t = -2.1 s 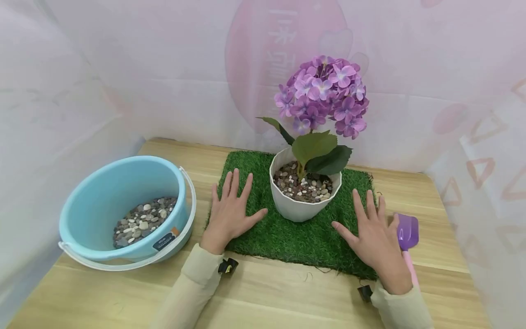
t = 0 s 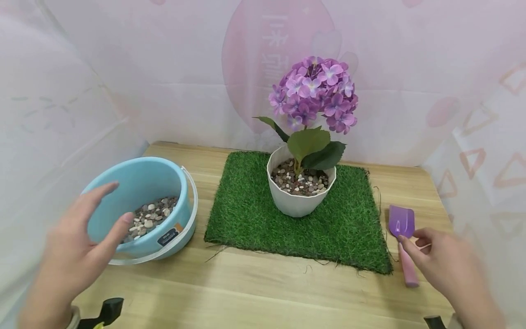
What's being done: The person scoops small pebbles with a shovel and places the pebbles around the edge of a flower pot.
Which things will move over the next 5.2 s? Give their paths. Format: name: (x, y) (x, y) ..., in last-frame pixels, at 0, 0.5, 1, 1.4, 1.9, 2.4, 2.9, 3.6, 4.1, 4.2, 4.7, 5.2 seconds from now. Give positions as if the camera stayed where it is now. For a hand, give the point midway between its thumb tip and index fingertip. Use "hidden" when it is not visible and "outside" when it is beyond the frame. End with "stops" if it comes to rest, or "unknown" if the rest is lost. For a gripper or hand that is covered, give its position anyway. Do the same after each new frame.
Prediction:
light blue plastic bucket: (136, 210) (136, 210) (136, 210) (134, 211) (134, 210) (133, 210) (133, 211) (133, 211) (135, 213) (135, 216) (140, 226) (144, 237)
purple shovel with pink handle: (403, 239) (403, 239) (403, 239) (403, 241) (400, 242) (401, 240) (406, 236) (409, 235) (411, 231) (411, 232) stops
left hand: (119, 199) (77, 189) (87, 186) (95, 180) (96, 179) (92, 179) (91, 179) (92, 179) (93, 182) (92, 184) (96, 191) (101, 199)
right hand: (395, 239) (401, 245) (399, 248) (393, 261) (397, 260) (403, 254) (414, 243) (416, 242) stops

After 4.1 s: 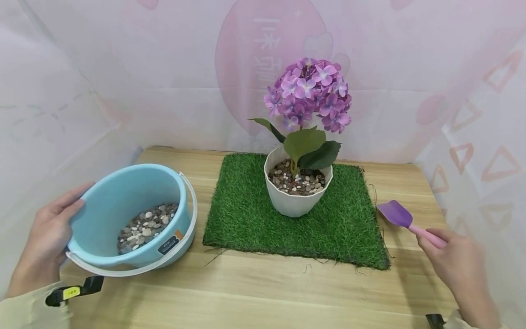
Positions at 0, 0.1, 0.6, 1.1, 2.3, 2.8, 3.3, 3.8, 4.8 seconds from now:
light blue plastic bucket: (131, 219) (132, 222) (137, 232) (142, 243) (167, 268) (182, 271) (198, 272) (206, 271) (237, 279)
purple shovel with pink handle: (410, 226) (410, 226) (410, 225) (408, 227) (401, 225) (398, 224) (397, 223) (394, 226) (395, 227)
left hand: (87, 189) (87, 191) (90, 198) (96, 206) (120, 223) (135, 224) (153, 223) (162, 220) (197, 225)
right hand: (414, 235) (414, 235) (414, 234) (414, 235) (405, 232) (403, 231) (403, 233) stops

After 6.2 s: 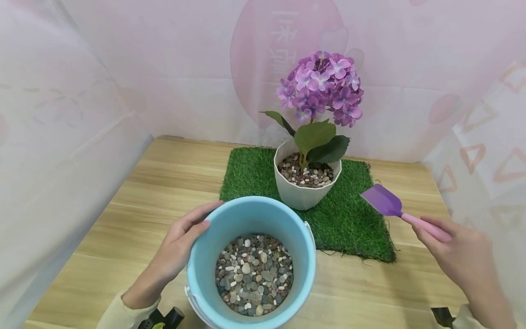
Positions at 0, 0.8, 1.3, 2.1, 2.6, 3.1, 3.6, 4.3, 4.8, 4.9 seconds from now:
light blue plastic bucket: (251, 263) (251, 264) (250, 264) (251, 264) (252, 262) (252, 258) (252, 252) (252, 246) stops
purple shovel with pink handle: (401, 214) (399, 205) (390, 204) (366, 203) (354, 202) (350, 204) (349, 204) (333, 204) (315, 207) (313, 208)
left hand: (209, 210) (214, 207) (213, 207) (215, 207) (218, 203) (223, 196) (218, 195) (207, 196) (208, 192) (209, 191)
right hand: (410, 223) (407, 214) (408, 213) (386, 212) (372, 211) (369, 212) (368, 212) (350, 209) (329, 214) (325, 214)

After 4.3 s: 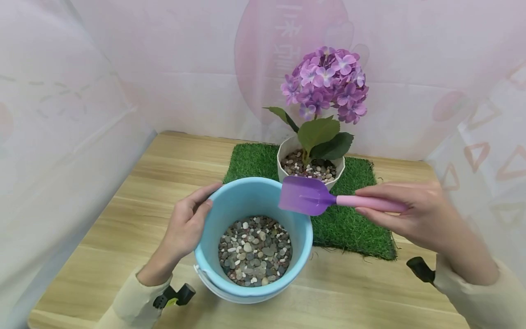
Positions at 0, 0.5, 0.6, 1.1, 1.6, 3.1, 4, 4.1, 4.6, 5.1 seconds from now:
purple shovel with pink handle: (336, 200) (318, 203) (316, 204) (298, 208) (294, 209) (273, 225) (262, 229) (262, 229) (262, 234) (256, 231)
right hand: (353, 206) (331, 210) (327, 210) (304, 210) (297, 213) (272, 224) (258, 230) (258, 229) (259, 235) (250, 231)

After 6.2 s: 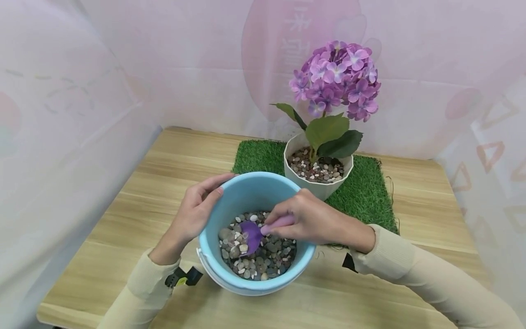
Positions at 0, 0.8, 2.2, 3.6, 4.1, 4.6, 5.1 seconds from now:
purple shovel with pink handle: (260, 232) (259, 228) (284, 217) (330, 201) (342, 193) (349, 183) (344, 172)
scoopful of small pebbles: (233, 241) (230, 235) (249, 218) (294, 195) (306, 182) (315, 171) (314, 162)
right hand: (260, 231) (263, 227) (295, 219) (347, 206) (358, 197) (363, 187) (353, 175)

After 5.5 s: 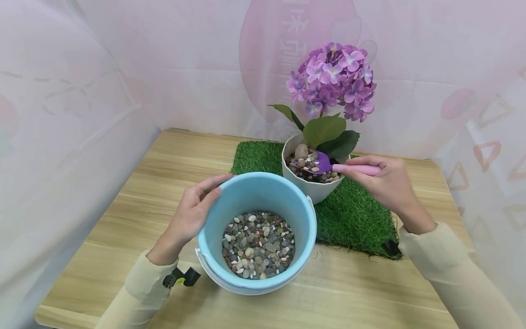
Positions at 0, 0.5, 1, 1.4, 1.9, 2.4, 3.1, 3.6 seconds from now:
purple shovel with pink handle: (331, 167) (323, 166) (327, 165) (325, 164) (330, 163) (335, 163) (339, 162) (341, 162)
scoopful of small pebbles: (306, 159) (299, 160) (299, 160) (294, 160) stops
right hand: (336, 169) (324, 166) (326, 165) (324, 167) (329, 167) (335, 169) (340, 167) (344, 167)

